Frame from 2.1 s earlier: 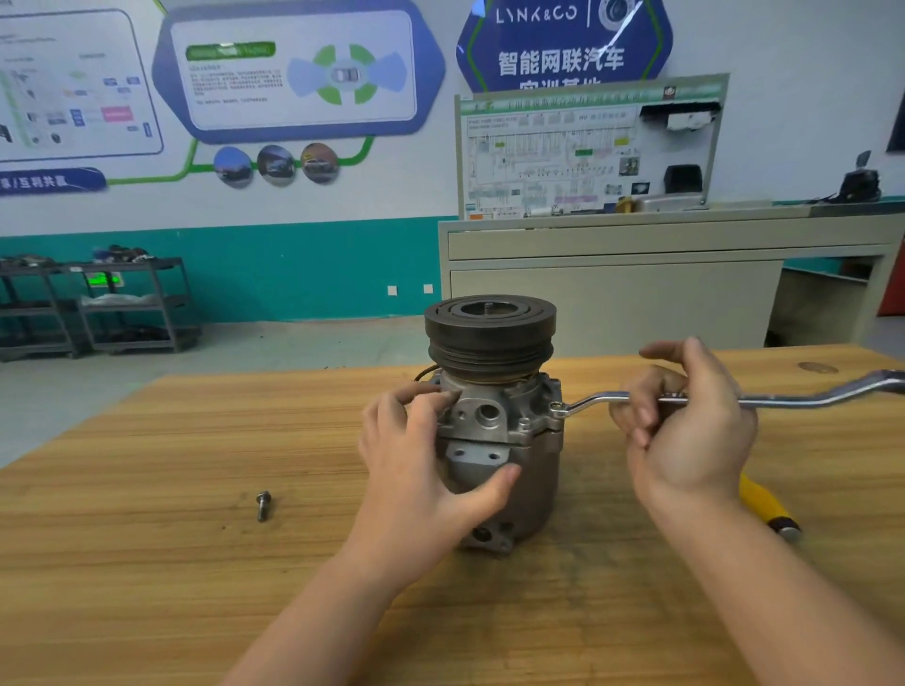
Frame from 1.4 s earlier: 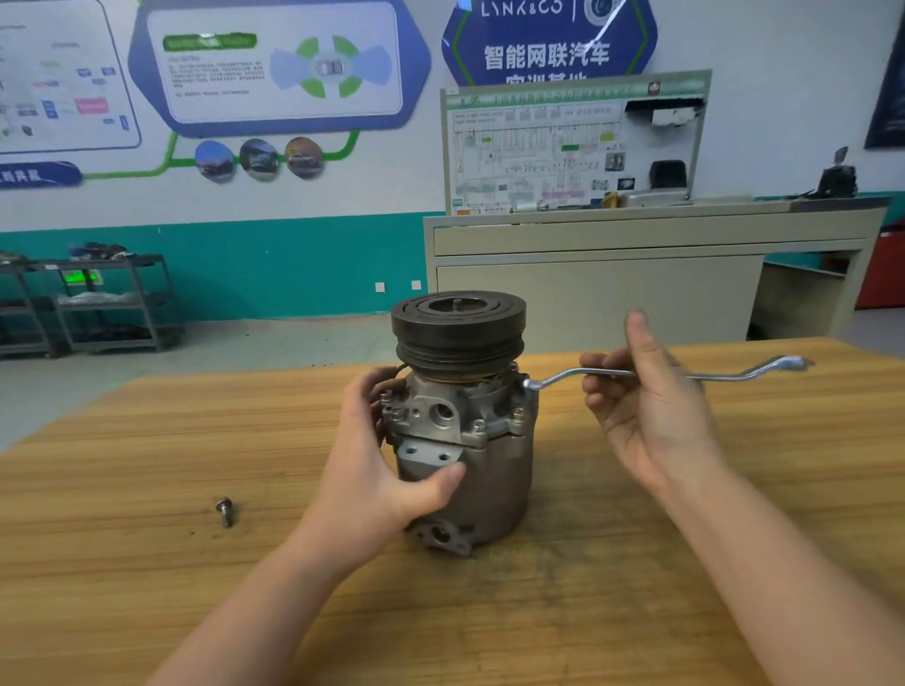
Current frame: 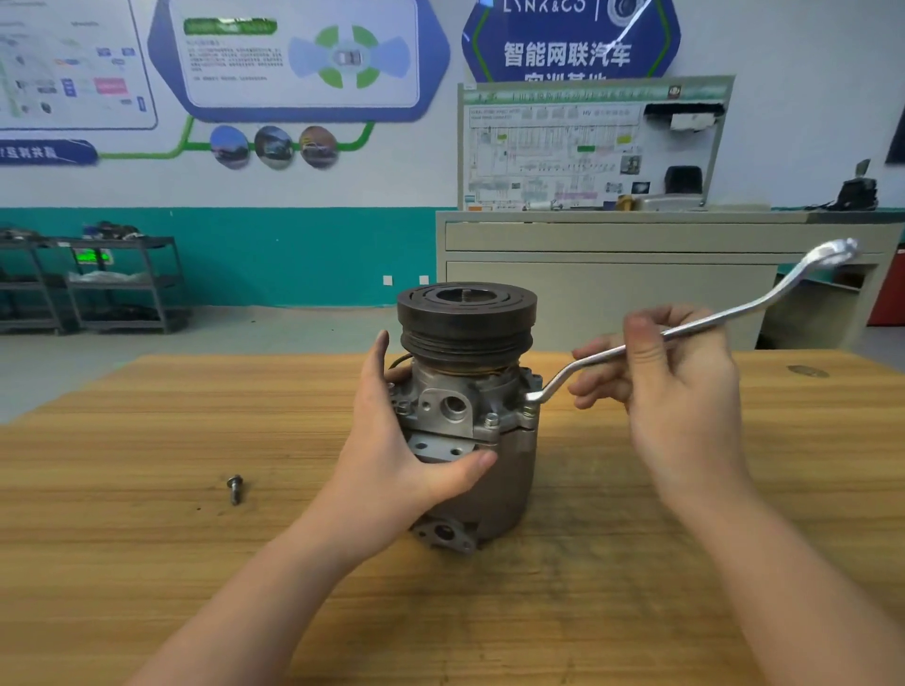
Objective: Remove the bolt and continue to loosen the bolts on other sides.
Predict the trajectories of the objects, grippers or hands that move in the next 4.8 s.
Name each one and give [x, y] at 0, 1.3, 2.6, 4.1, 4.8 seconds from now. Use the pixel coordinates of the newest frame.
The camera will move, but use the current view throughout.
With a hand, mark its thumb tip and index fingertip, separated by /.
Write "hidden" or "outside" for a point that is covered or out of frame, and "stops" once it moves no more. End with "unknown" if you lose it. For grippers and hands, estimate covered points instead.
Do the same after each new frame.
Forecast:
silver offset ring wrench: [686, 328] [688, 333] [688, 339] [684, 423] [684, 380]
left hand: [494, 465]/[381, 320] [496, 465]/[396, 320] [499, 463]/[401, 317] [499, 464]/[430, 344] [498, 470]/[431, 342]
right hand: [641, 302]/[636, 314] [624, 324]/[612, 340] [635, 317]/[625, 333] [582, 391]/[558, 395] [617, 348]/[597, 366]

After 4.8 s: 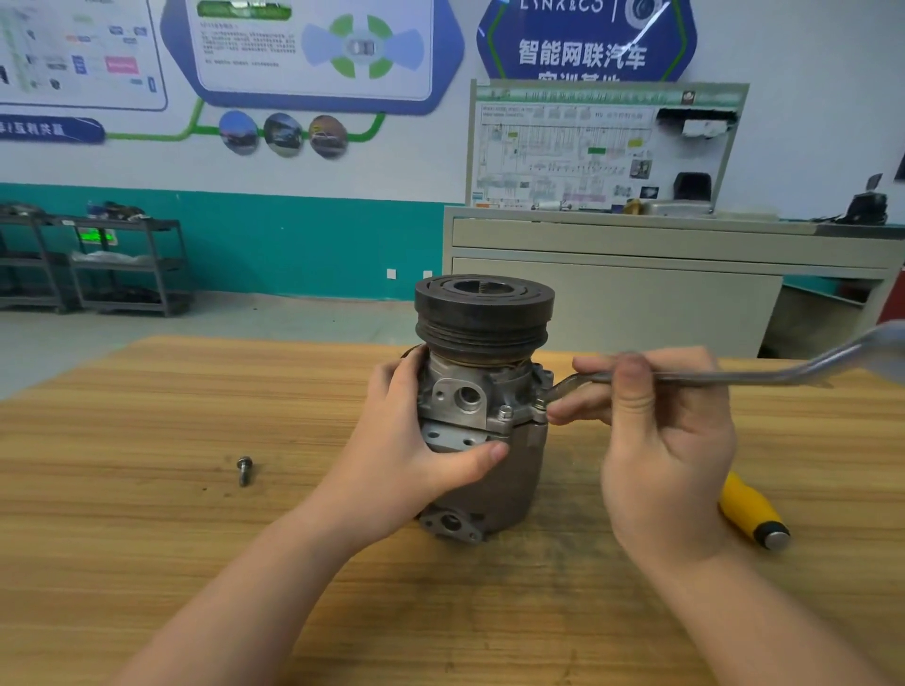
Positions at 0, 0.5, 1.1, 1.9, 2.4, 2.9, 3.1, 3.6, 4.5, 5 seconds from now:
silver offset ring wrench: [707, 378] [686, 365] [715, 340] [642, 357] [730, 350] [670, 426] [567, 480] [632, 345] [683, 439] [665, 352]
left hand: [512, 462]/[447, 332] [512, 460]/[445, 333] [512, 456]/[449, 327] [511, 451]/[449, 330] [508, 456]/[442, 322] [512, 456]/[444, 324] [514, 452]/[391, 306] [507, 452]/[411, 303] [511, 454]/[416, 306] [507, 451]/[419, 307]
right hand: [640, 343]/[618, 360] [659, 339]/[647, 346] [669, 317]/[648, 338] [627, 341]/[608, 330] [691, 326]/[674, 345] [571, 378]/[554, 376] [515, 410]/[525, 405] [625, 328]/[606, 327] [579, 375]/[549, 393] [659, 329]/[636, 338]

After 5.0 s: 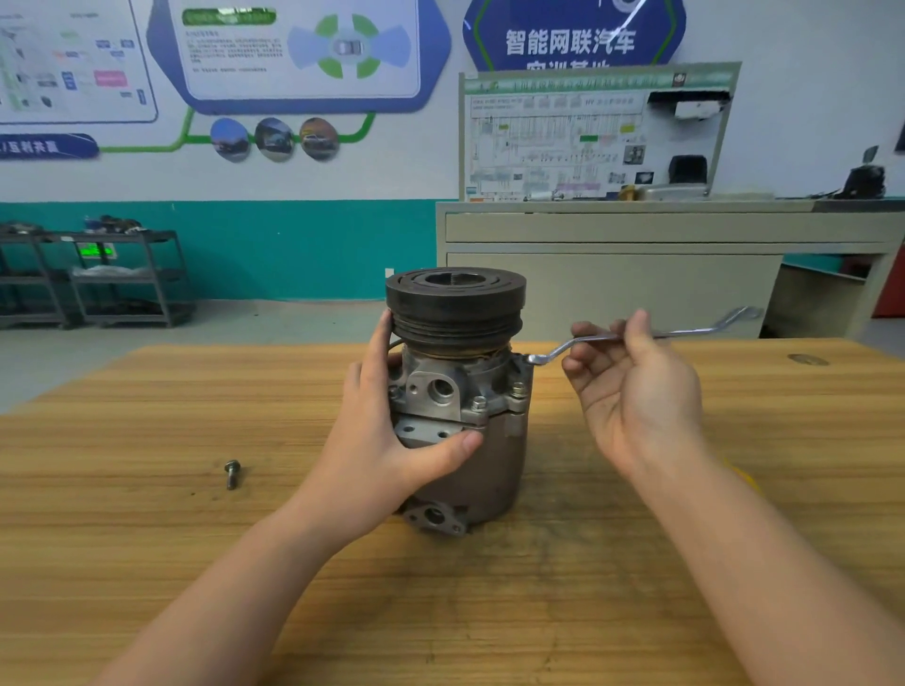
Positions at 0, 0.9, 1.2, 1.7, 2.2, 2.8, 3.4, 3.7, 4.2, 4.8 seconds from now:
silver offset ring wrench: [643, 335] [660, 351] [642, 361] [624, 407] [621, 333] [681, 335] [571, 423] [660, 353] [633, 375] [624, 387]
left hand: [481, 442]/[391, 302] [488, 444]/[383, 291] [486, 442]/[390, 288] [484, 446]/[399, 294] [484, 444]/[389, 294] [483, 444]/[394, 290] [483, 445]/[386, 289] [482, 445]/[390, 290] [482, 443]/[370, 293] [479, 444]/[375, 291]
right hand: [637, 312]/[613, 323] [639, 324]/[610, 342] [644, 329]/[617, 346] [542, 355]/[523, 368] [616, 313]/[586, 332] [612, 303]/[592, 331] [509, 379]/[505, 388] [641, 325]/[618, 332] [522, 361]/[526, 370] [506, 381]/[516, 382]

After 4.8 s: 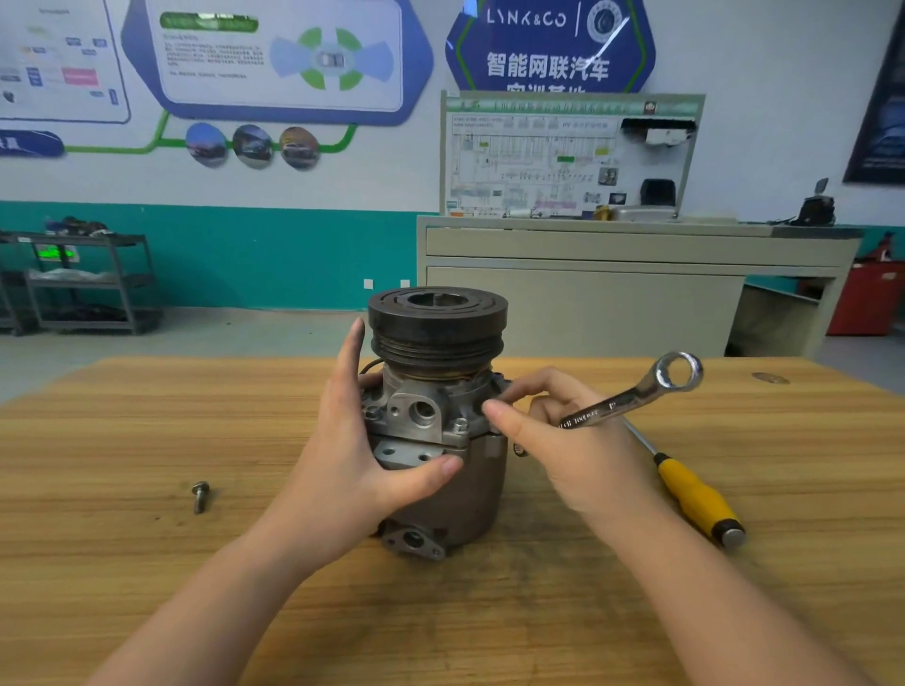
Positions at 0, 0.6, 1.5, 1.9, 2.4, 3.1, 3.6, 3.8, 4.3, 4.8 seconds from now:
silver offset ring wrench: [601, 410] [577, 423] [567, 427] [586, 446] [572, 427] [591, 430] [603, 430] [586, 414] [568, 413] [566, 415]
right hand: [487, 403]/[497, 404] [483, 408]/[485, 405] [483, 411]/[479, 404] [493, 411]/[475, 405] [491, 406]/[486, 407] [488, 400]/[481, 399] [490, 398]/[483, 391] [492, 400]/[489, 403] stops

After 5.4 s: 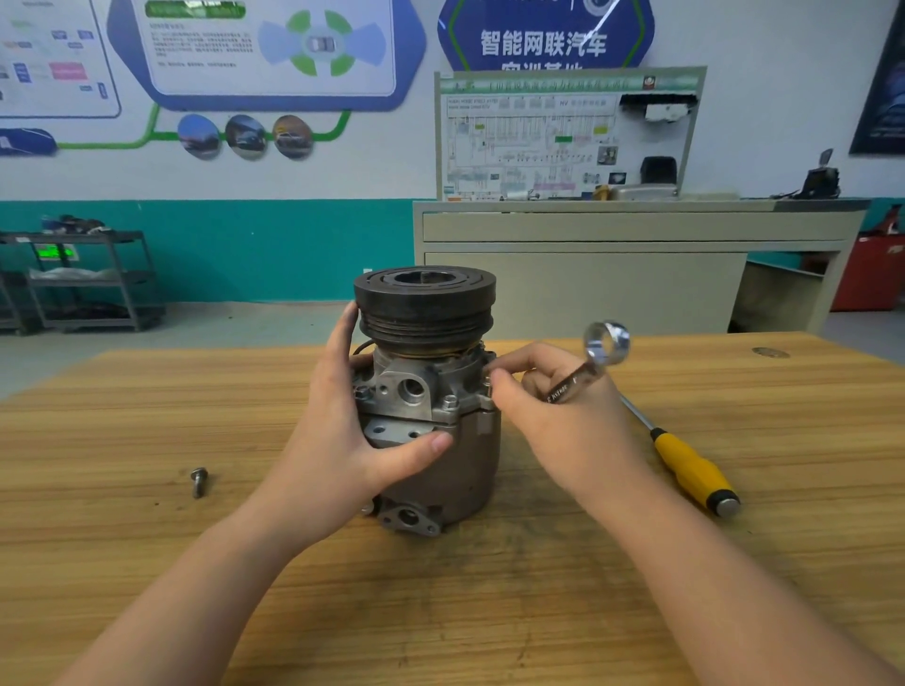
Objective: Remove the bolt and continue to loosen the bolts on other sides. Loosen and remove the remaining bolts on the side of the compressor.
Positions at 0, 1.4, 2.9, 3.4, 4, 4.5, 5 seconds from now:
silver offset ring wrench: [570, 383] [567, 416] [584, 416] [595, 385] [602, 364] [600, 310] [619, 392]
metal compressor with pulley: [427, 399] [430, 400] [418, 400] [418, 399] [417, 399] [416, 397] [401, 402]
short steel bolt: [488, 378] [467, 406] [202, 524] stops
short steel bolt: [450, 402] hidden [382, 400] [420, 401] [446, 401] [461, 399] [477, 390]
left hand: [452, 445]/[355, 293] [469, 425]/[464, 366] [407, 411]/[367, 327] [463, 454]/[363, 314] [453, 448]/[369, 325] [466, 448]/[368, 330] [428, 410]/[352, 344]
right hand: [486, 370]/[486, 385] [442, 400]/[441, 396] [506, 311]/[465, 369] unknown

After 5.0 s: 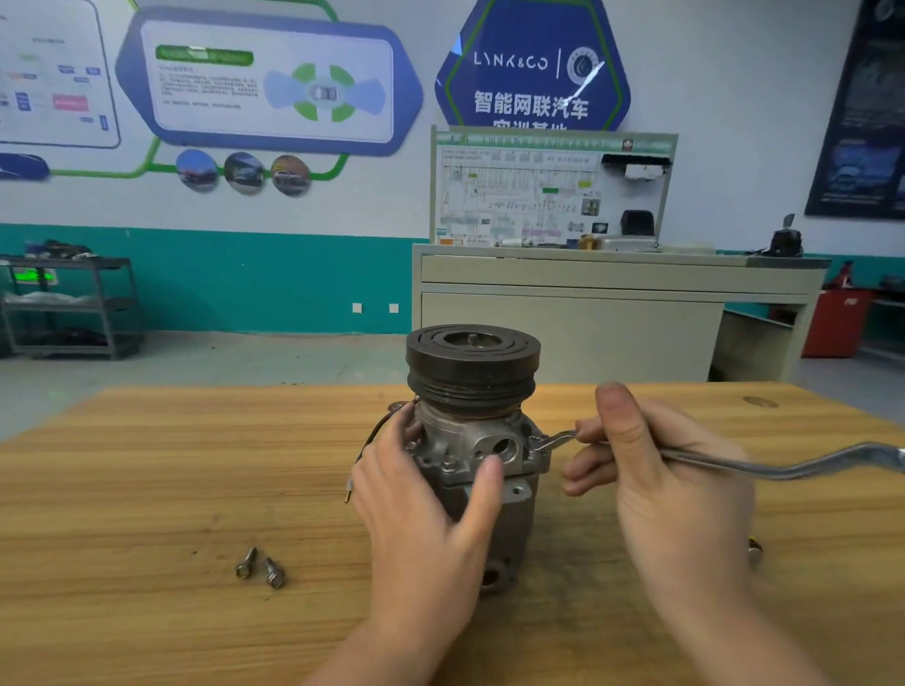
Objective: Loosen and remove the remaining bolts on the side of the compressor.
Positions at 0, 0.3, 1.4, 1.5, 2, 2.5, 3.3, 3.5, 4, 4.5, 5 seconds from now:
silver offset ring wrench: [700, 460] [597, 535] [705, 383] [694, 410] [709, 434] [691, 387] [660, 376] [696, 385] [646, 406] [592, 418] [613, 435]
left hand: [501, 465]/[419, 399] [500, 465]/[397, 380] [493, 480]/[401, 363] [493, 478]/[402, 362] [491, 477]/[400, 364] [491, 475]/[403, 364] [491, 477]/[404, 366] [490, 476]/[402, 365] [489, 475]/[404, 367] [487, 476]/[402, 364] [481, 471]/[402, 366]
right hand: [618, 379]/[576, 412] [527, 416]/[527, 480] [665, 367]/[651, 379] [636, 397]/[621, 401] [674, 396]/[653, 409] [664, 364]/[636, 382] [651, 351]/[628, 366] [651, 363]/[631, 378] [630, 383]/[615, 401] [509, 470]/[518, 447] [532, 447]/[524, 436]

